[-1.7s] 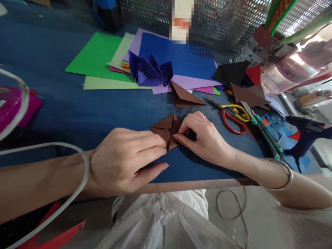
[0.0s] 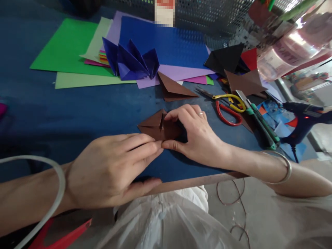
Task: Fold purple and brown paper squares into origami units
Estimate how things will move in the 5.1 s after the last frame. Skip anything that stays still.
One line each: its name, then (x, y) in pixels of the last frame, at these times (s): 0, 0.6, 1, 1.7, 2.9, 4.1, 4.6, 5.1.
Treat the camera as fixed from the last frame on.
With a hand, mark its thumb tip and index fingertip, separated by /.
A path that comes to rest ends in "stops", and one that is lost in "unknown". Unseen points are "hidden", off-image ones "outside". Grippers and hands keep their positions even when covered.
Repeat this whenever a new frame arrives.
brown origami paper with folded flaps: (161, 127) (159, 128) (159, 130) (156, 118) (159, 97) (156, 85) (168, 83) (160, 73)
left hand: (161, 175)/(165, 153) (154, 174)/(162, 154) (147, 163)/(139, 167) (165, 67)/(157, 75) (166, 85)/(159, 99) (129, 56)/(142, 66) (151, 72)/(149, 81) (138, 54)/(138, 67)
right hand: (163, 139)/(168, 119) (177, 132)/(172, 115) (179, 131)/(172, 117) (164, 107)/(161, 104) (172, 87)/(172, 84) (178, 80)/(174, 87) (187, 59)/(183, 84) (185, 56)/(182, 83)

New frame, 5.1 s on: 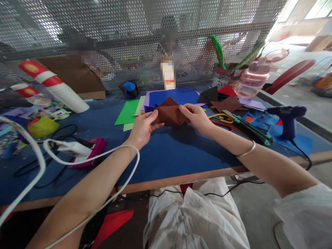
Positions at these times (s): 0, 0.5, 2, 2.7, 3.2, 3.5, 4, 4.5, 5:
brown origami paper with folded flaps: (170, 113) (167, 112) (174, 114) (167, 108) (166, 108) (167, 108) (170, 109) (172, 114) (174, 118)
left hand: (160, 109)/(160, 113) (159, 106)/(159, 112) (167, 125)/(163, 124) (160, 108)/(161, 110) (159, 107)/(159, 108) (162, 110)/(160, 109) (163, 115)/(157, 105) (165, 116)/(161, 113) (166, 114)/(161, 117)
right hand: (177, 105)/(181, 114) (175, 110)/(178, 116) (178, 103)/(183, 112) (180, 105)/(181, 110) (175, 104)/(178, 113) (177, 105)/(179, 112) (176, 114)/(184, 106) (176, 110)/(174, 112) (178, 110)/(178, 113)

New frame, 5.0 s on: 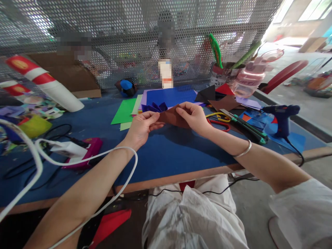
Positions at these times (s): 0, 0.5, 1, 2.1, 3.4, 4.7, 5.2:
brown origami paper with folded flaps: (172, 117) (169, 125) (166, 115) (162, 115) (173, 116) (167, 108) (168, 117)
left hand: (164, 113)/(159, 116) (176, 132)/(172, 132) (172, 123)/(166, 124) (165, 122)/(164, 120) (171, 121)/(169, 129) (158, 104)/(158, 113) (170, 125)/(169, 117)
right hand: (176, 108)/(176, 112) (171, 119)/(169, 121) (168, 126)/(172, 124) (171, 120)/(179, 122) (174, 106)/(187, 117) (174, 113)/(173, 113) (175, 120)/(171, 115)

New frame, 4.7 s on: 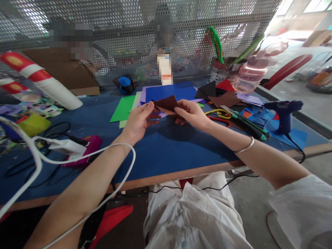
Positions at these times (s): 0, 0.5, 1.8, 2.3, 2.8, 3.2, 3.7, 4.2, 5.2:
brown origami paper with folded flaps: (167, 105) (167, 114) (169, 123) (170, 129) (170, 122) (169, 119) (168, 114) (168, 113) (161, 109)
left hand: (157, 101)/(157, 110) (169, 122)/(168, 114) (162, 116)/(164, 115) (172, 123)/(170, 118) (165, 114)/(159, 121) (157, 109)/(155, 120) (154, 106)/(151, 114) (150, 101)/(148, 111) (159, 106)/(160, 112)
right hand: (173, 110)/(173, 110) (174, 117)/(171, 112) (180, 113)/(171, 115) (170, 121)/(174, 125) (172, 116)/(178, 119) (175, 111)/(178, 114) (176, 104)/(183, 109) (178, 100)/(184, 108) (172, 117)/(175, 118)

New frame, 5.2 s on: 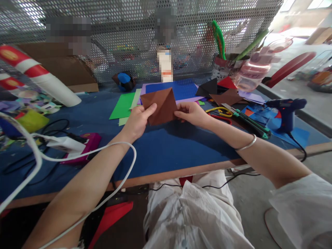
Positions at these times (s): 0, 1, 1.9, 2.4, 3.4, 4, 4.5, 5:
brown origami paper with folded flaps: (161, 107) (161, 104) (162, 105) (161, 102) (171, 110) (169, 110) stops
left hand: (159, 103)/(160, 110) (159, 104)/(159, 103) (163, 115)/(163, 110) (156, 107)/(157, 105) (161, 102)/(169, 105) (167, 114)/(166, 110) (165, 113)/(163, 109) (170, 116)/(169, 113)
right hand: (172, 115)/(175, 115) (176, 108)/(175, 105) (173, 111)/(175, 110) (183, 107)/(175, 96) (173, 109)/(176, 110) (170, 111)/(178, 98) (171, 109)/(171, 109) (170, 111)/(169, 111)

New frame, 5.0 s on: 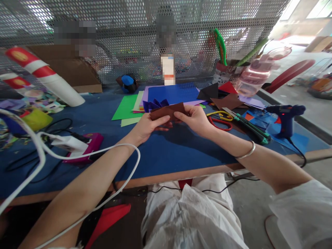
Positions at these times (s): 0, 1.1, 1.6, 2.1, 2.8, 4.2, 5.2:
brown origami paper with folded flaps: (169, 113) (167, 109) (167, 110) (175, 116) (163, 107) (166, 108) (170, 104)
left hand: (172, 118)/(171, 115) (169, 116)/(167, 109) (170, 118)/(168, 110) (169, 123)/(173, 108) (165, 113)/(164, 109) (174, 123)/(169, 117) (173, 118)/(170, 116)
right hand: (172, 113)/(172, 114) (175, 112)/(178, 100) (180, 111)/(175, 106) (186, 113)/(177, 116) (173, 121)/(166, 120) (172, 116)/(178, 119) (172, 115)/(174, 116)

